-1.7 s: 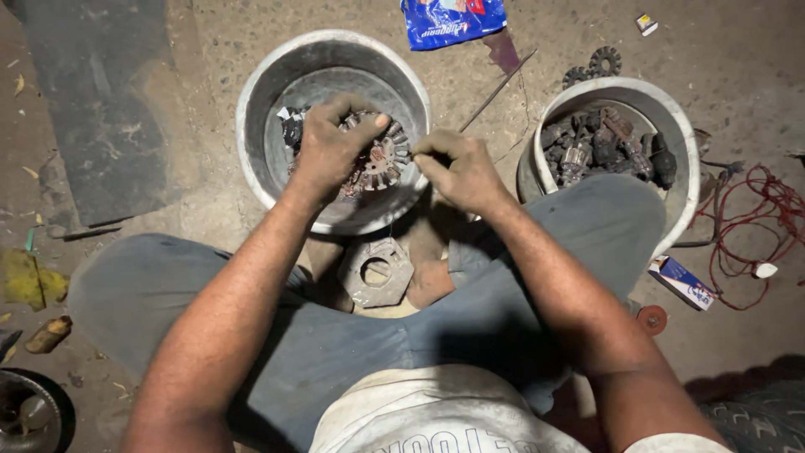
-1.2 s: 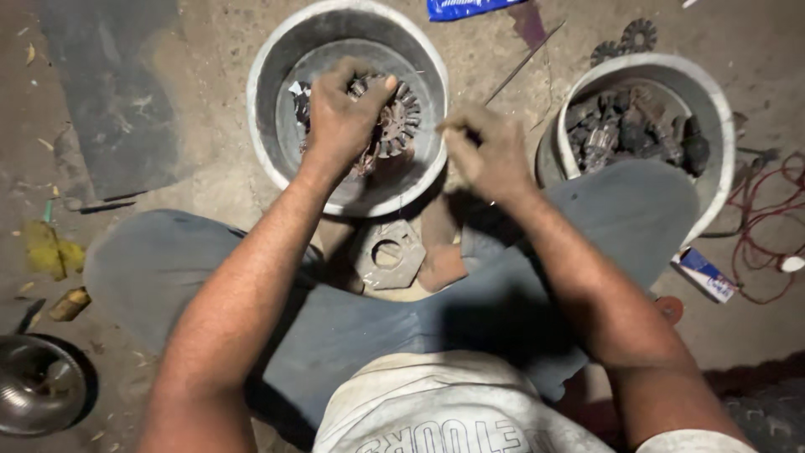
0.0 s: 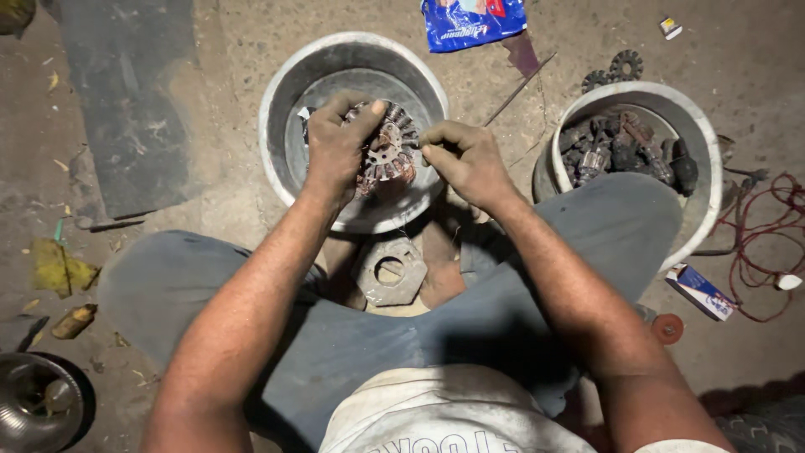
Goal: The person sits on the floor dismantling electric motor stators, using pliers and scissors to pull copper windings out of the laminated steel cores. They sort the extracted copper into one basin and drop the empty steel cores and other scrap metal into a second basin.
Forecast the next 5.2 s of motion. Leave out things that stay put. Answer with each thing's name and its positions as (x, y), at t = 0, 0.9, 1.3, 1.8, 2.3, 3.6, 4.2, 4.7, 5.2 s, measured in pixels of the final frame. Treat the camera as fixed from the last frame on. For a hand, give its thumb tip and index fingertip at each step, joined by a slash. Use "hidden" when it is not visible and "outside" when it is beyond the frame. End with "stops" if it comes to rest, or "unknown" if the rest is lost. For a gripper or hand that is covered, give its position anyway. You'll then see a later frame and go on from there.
round slotted motor stator: (384, 142) (369, 132) (383, 141) (388, 134) (428, 114) (377, 107) (399, 134) (390, 123) (388, 139)
thin copper wire strand: (419, 148) (443, 134) (425, 141) hidden hidden (445, 149) (433, 144) (426, 144) (421, 151)
left hand: (380, 108)/(380, 109) (360, 92)/(359, 93) (387, 111)/(378, 106) (394, 101)/(392, 95) (438, 84)/(426, 78) (379, 78)/(376, 79) (404, 102)/(398, 94) (394, 96)/(387, 91) (388, 106)/(383, 100)
right hand: (426, 152)/(421, 144) (459, 141)/(454, 136) (441, 145)/(435, 142) (456, 138)/(463, 125) (455, 108)/(459, 109) (468, 135)/(464, 129) (440, 139)/(439, 135) (446, 141)/(442, 136) (433, 154)/(429, 141)

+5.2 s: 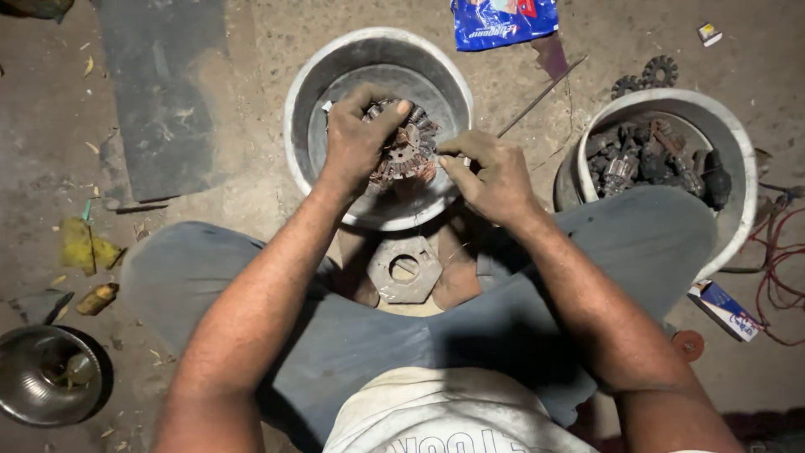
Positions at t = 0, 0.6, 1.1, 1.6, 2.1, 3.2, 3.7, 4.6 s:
round slotted motor stator: (402, 142) (403, 140) (405, 146) (406, 140) (393, 126) (396, 127) (372, 114) (401, 143)
thin copper wire strand: (436, 156) hidden hidden (451, 142) (453, 166) (454, 136) (448, 145) (439, 160)
left hand: (404, 107)/(401, 101) (406, 103)/(400, 98) (412, 115)/(407, 109) (409, 106)/(402, 102) (400, 99)/(387, 91) (398, 89)/(395, 92) (373, 79)/(366, 79) (407, 110)/(406, 105)
right hand: (449, 159)/(446, 145) (486, 138)/(487, 140) (455, 158)/(450, 135) (465, 144)/(466, 141) (474, 154)/(478, 153) (473, 138)/(469, 133) (470, 143)/(465, 140) (449, 155)/(442, 155)

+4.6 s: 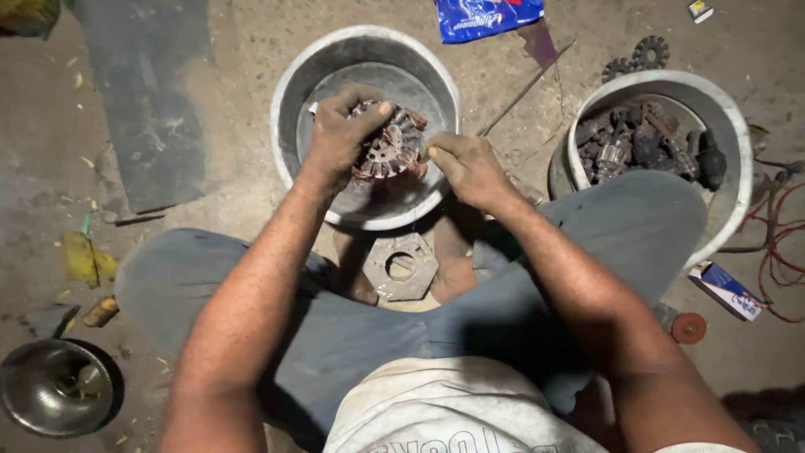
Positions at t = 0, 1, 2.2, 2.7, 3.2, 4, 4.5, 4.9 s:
round slotted motor stator: (385, 142) (339, 115) (342, 173) (371, 172) (378, 162) (372, 181) (416, 200) (395, 124)
thin copper wire strand: (425, 156) hidden hidden (449, 99) (445, 144) (399, 177) (440, 222) (454, 191)
left hand: (388, 108)/(388, 104) (328, 78)/(330, 86) (311, 117)/(309, 127) (354, 115)/(363, 122) (369, 127)/(374, 125) (351, 123)/(373, 141) (415, 170)/(433, 182) (384, 139)/(375, 104)
right hand: (435, 151)/(428, 151) (484, 126)/(472, 126) unknown

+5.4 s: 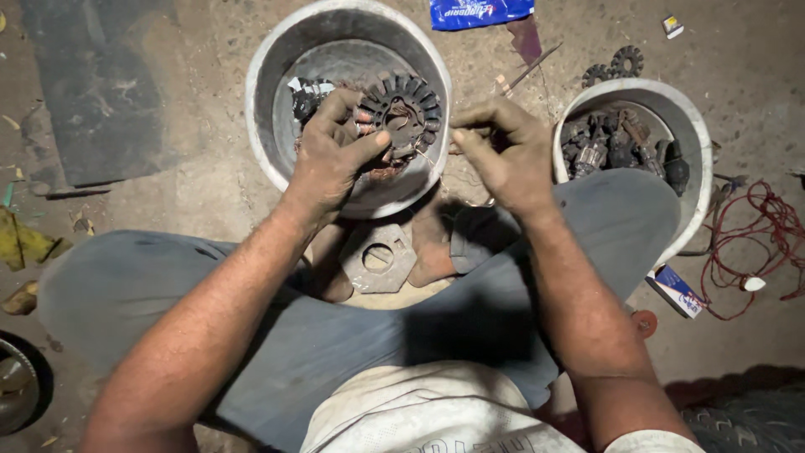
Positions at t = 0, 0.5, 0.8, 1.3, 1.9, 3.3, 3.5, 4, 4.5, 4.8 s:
round slotted motor stator: (399, 117) (402, 122) (386, 114) (383, 125) (384, 122) (432, 137) (428, 154) (410, 151) (388, 176) (378, 164)
thin copper wire strand: (438, 170) (439, 182) (435, 185) (432, 199) (434, 193) (512, 95) (509, 106) hidden hidden hidden
left hand: (387, 137)/(374, 106) (387, 138)/(377, 112) (374, 131)/(363, 99) (379, 141)/(368, 95) (379, 135)/(371, 94) (377, 156)/(390, 83) (362, 141)/(390, 104) (382, 128)/(396, 113) (353, 110)/(380, 124) (372, 120)/(377, 115)
right hand: (456, 135)/(454, 124) (434, 149)/(438, 139) (448, 137)/(453, 127) (421, 142)/(440, 114) (432, 133)/(431, 105) (462, 132)/(442, 88) (457, 143)/(434, 97) (436, 146)/(418, 100) (418, 159)/(405, 143) (402, 161)/(412, 163)

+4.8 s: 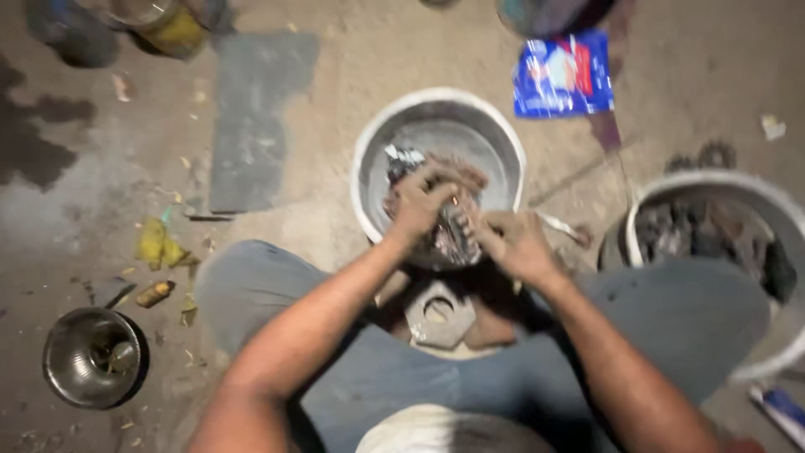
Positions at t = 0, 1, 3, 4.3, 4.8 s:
round slotted motor stator: (455, 226) (514, 265) hidden (374, 201) hidden
left hand: (455, 189)/(460, 185) (528, 252)/(528, 270) (398, 200)/(418, 208) (295, 135)/(316, 141) (515, 286)/(491, 220)
right hand: (477, 226)/(485, 230) (548, 223)/(539, 229) (469, 289)/(478, 246) (501, 322)/(491, 340) (590, 258)/(605, 283)

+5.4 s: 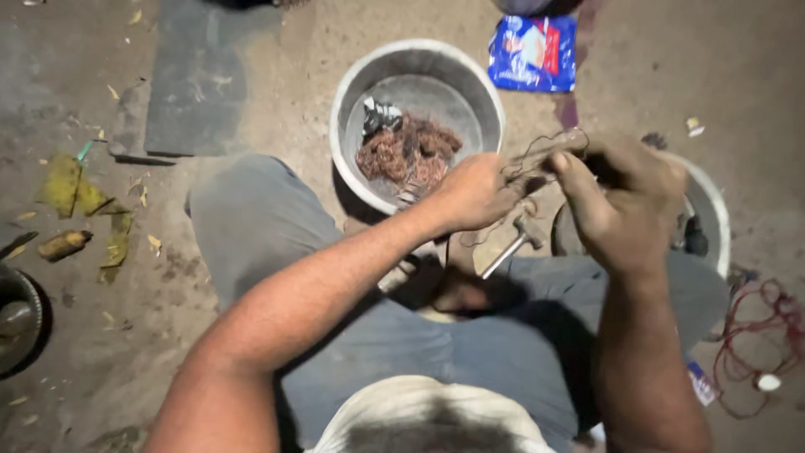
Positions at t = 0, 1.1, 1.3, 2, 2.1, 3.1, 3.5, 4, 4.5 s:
thin copper wire strand: (543, 154) (503, 177) (521, 171) (595, 145) (605, 142) (518, 134) (489, 128) (501, 122) (474, 98)
left hand: (535, 187)/(530, 181) (523, 132)/(520, 149) (543, 159)/(530, 155) (545, 233)/(538, 151) (533, 237)/(531, 170) (529, 172)/(515, 113) (510, 119)/(516, 107) (529, 148)/(553, 131) (505, 101)/(507, 94)
right hand: (566, 141)/(569, 147) (469, 200)/(501, 132) (473, 191)/(495, 150) (675, 98)/(621, 130) (685, 95)/(634, 124) (490, 157)/(490, 150) (477, 169)/(474, 135) (472, 180)/(468, 137) (440, 188)/(436, 188)

